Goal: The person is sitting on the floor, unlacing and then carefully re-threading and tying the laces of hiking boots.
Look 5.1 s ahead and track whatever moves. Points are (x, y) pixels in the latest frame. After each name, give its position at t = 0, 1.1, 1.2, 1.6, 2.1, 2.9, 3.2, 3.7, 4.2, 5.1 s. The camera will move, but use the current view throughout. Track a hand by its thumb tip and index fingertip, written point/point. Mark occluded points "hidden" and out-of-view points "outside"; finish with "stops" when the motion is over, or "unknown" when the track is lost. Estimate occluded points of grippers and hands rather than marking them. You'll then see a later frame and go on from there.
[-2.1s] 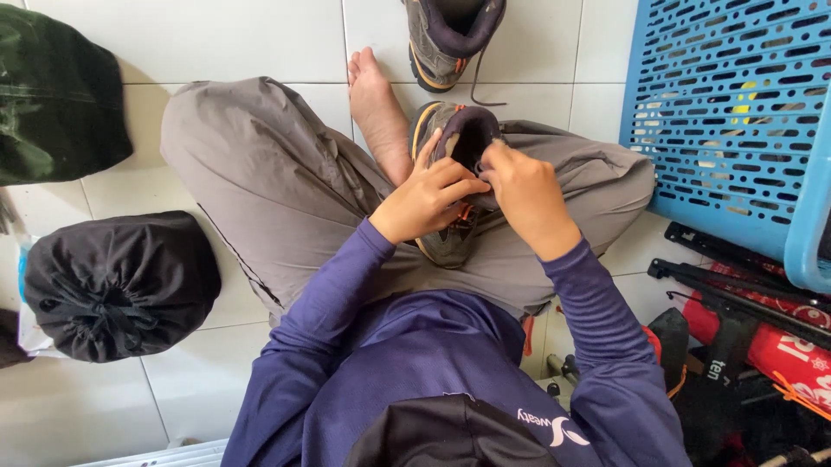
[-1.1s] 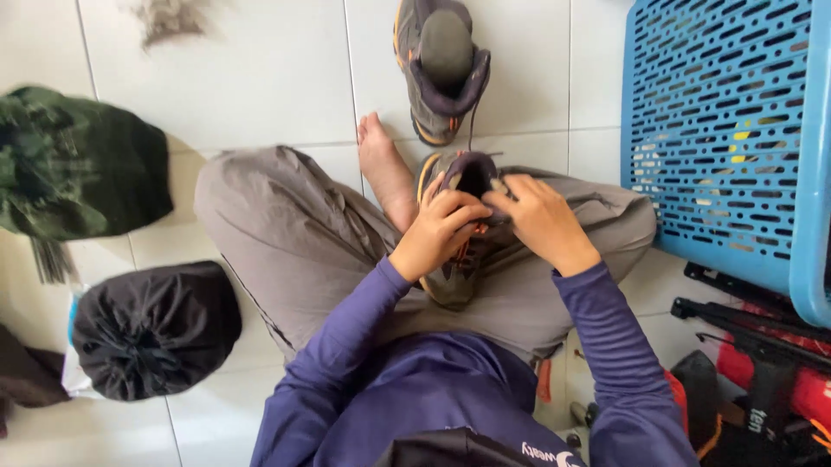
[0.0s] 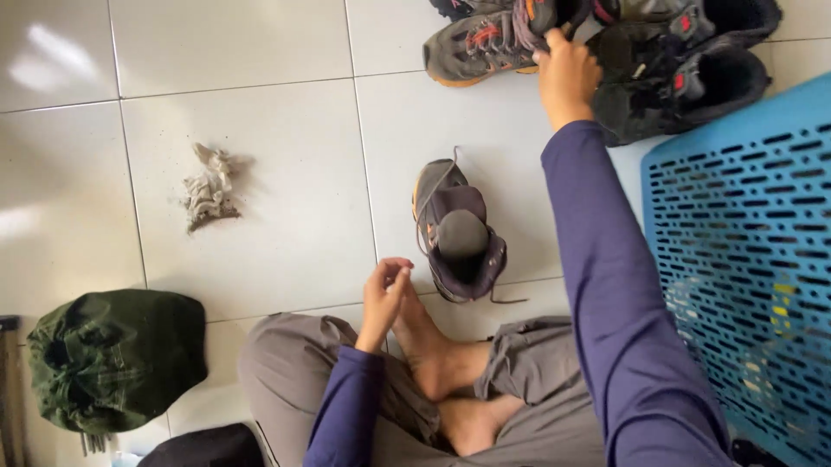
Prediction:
gray hiking boot with orange trim: (496, 42) (496, 73) stops
gray hiking boot with orange trim: (456, 231) (456, 231) (456, 231) (456, 231) (456, 231) (456, 231) (434, 251) (440, 247) (437, 245) (451, 236)
gray and black insole: (461, 239) (538, 284) (551, 313) (462, 410) (456, 440) (498, 371) (540, 307) (521, 256) (513, 253) hidden
left hand: (406, 273)/(409, 266) (447, 323)/(424, 293) (488, 412)/(449, 329) (445, 437)/(442, 390) (425, 454)/(442, 449) (502, 453)/(480, 352) (438, 276)/(396, 232) (423, 259)/(398, 233) (434, 260)/(413, 246) (391, 258)/(388, 223)
right hand: (540, 54)/(550, 42) (540, 326)/(587, 311) (533, 361)/(576, 356) outside outside (503, 438)/(505, 428) (520, 352)/(508, 335) (472, 265)/(477, 269) (443, 263)/(457, 267) (460, 249)/(463, 248)

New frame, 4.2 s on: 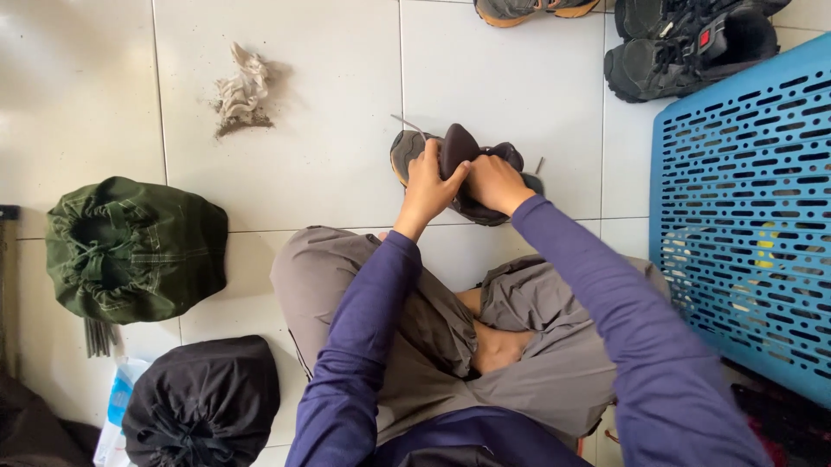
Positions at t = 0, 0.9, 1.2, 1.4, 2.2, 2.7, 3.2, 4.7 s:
gray hiking boot with orange trim: (457, 173) (465, 171) (463, 172) (465, 175) (467, 175) (461, 176) (462, 174) (475, 183)
left hand: (471, 163)/(449, 153) (418, 174)/(419, 138) (414, 174)/(416, 137) (416, 177)/(419, 138) (419, 181)/(423, 142) (416, 184)/(420, 142) (416, 185)/(422, 141) (425, 186)/(434, 140)
right hand: (469, 179)/(480, 185) (479, 177)/(481, 176) (469, 182)/(475, 184) (458, 174)/(465, 176) (449, 166)/(458, 167) (480, 182)/(490, 189) (489, 177)/(498, 182) (477, 199)/(481, 201)

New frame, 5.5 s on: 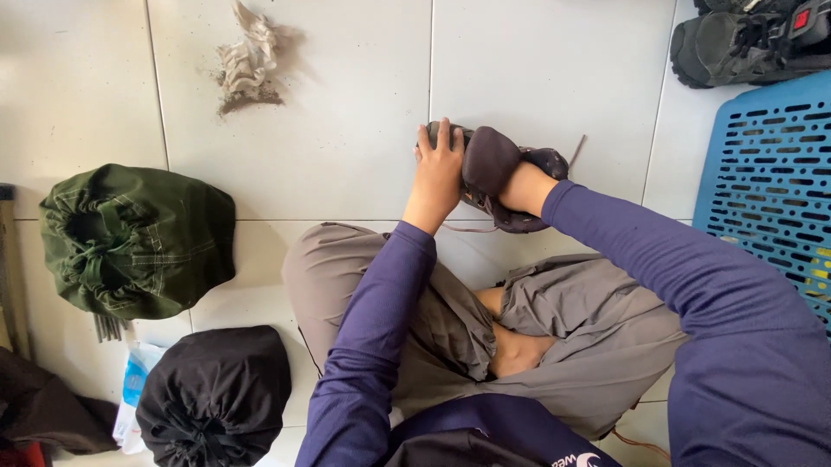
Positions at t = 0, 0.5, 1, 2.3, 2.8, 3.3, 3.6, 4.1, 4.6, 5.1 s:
gray hiking boot with orange trim: (495, 175) (492, 177) (493, 176) (488, 177) (489, 173) (483, 177) (500, 192) (521, 219) (515, 241) (510, 245)
left hand: (444, 182)/(455, 132) (441, 177)/(455, 133) (439, 176)/(454, 130) (444, 172)/(461, 136) (447, 179)/(459, 134) (444, 182)/(455, 136) (436, 194)/(434, 187) (501, 242)/(510, 203) (516, 225)/(507, 204) (516, 236)/(519, 231)
right hand: (534, 210)/(525, 202) (482, 184)/(466, 169) (508, 203)/(513, 206) (558, 229)/(561, 234) (510, 180)/(512, 187) (502, 187)/(504, 194) (553, 222)/(536, 212) (505, 272)/(541, 243) (486, 295)/(531, 260) (483, 299)/(524, 266)

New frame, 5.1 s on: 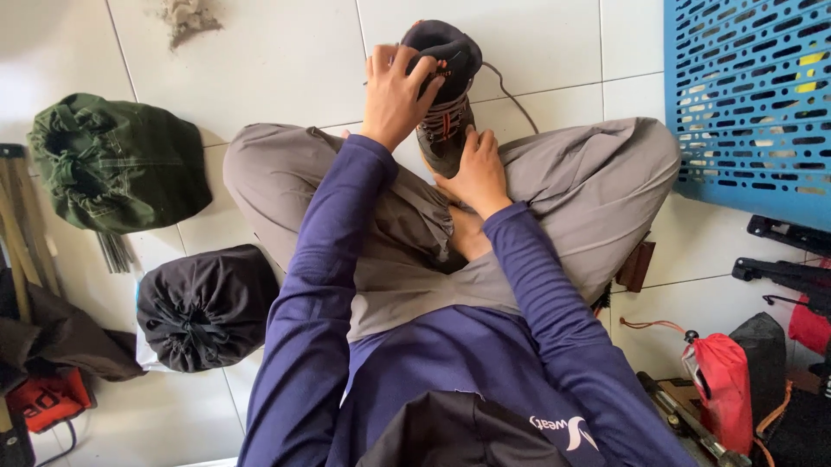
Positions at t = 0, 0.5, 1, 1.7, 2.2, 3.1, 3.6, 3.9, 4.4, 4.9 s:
gray hiking boot with orange trim: (441, 97) (437, 108) (450, 113) (449, 112) (449, 114) (451, 117) stops
left hand: (436, 76)/(432, 64) (430, 72)/(419, 56) (438, 130)/(443, 112) (434, 106)/(431, 101) (435, 103)/(427, 94) (437, 103)/(432, 98) (423, 116)/(435, 102) (424, 109)/(435, 96) (423, 130)/(435, 108) (418, 112)/(429, 104)
right hand: (439, 175)/(472, 129) (451, 168)/(469, 137) (478, 130)/(470, 108) (476, 88)/(474, 79) (465, 117)/(466, 112) (460, 115)/(463, 111) (465, 97)/(470, 89) (471, 98)/(468, 94) (467, 97)/(470, 93) (468, 97)/(474, 91)

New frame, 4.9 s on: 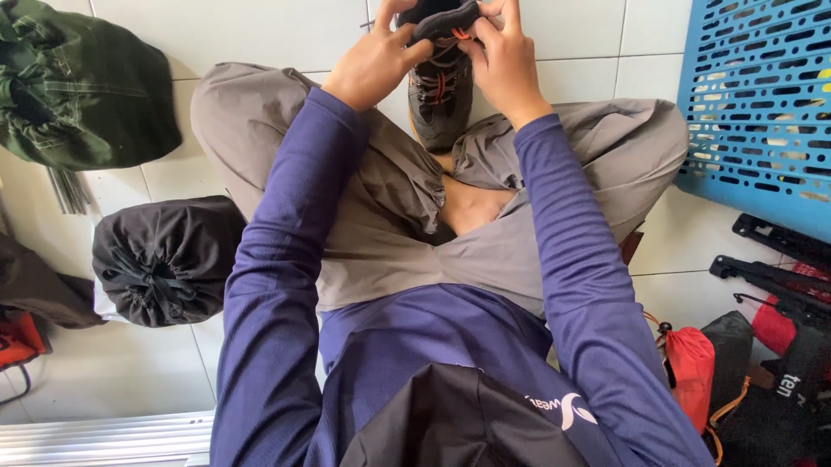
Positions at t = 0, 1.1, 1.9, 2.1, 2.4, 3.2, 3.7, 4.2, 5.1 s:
left hand: (408, 54)/(421, 46) (417, 48)/(427, 44) (423, 71)/(432, 50) (423, 72)/(431, 50) (423, 63)/(434, 55) (417, 63)/(428, 55) (411, 60)/(427, 56) (415, 60)/(423, 50) (414, 52)/(421, 41)
right hand: (466, 41)/(473, 35) (439, 73)/(441, 69) (449, 58)/(451, 35) (469, 50)/(468, 47) (471, 67)/(463, 60) (469, 41)/(471, 38) (482, 22)/(474, 8) (462, 72)/(466, 60) (468, 48)/(469, 43)

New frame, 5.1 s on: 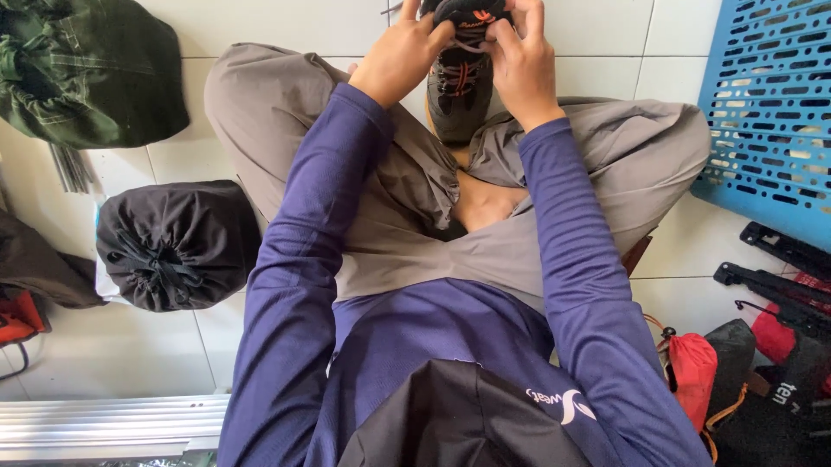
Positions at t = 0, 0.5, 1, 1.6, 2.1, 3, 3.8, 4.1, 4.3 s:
left hand: (434, 44)/(442, 33) (434, 52)/(443, 48) (431, 43)/(444, 23) (408, 55)/(448, 27) (427, 39)/(450, 28) (418, 41)/(450, 31) (428, 42)/(444, 42) (422, 35)/(445, 32) (412, 31)/(444, 17)
right hand: (490, 42)/(492, 38) (482, 45)/(494, 39) (482, 45)/(494, 43) (492, 49)/(485, 35) (493, 38)/(497, 33) (491, 50)/(481, 43) (486, 40)/(491, 37) (480, 56)/(487, 51) (493, 58)/(480, 42)

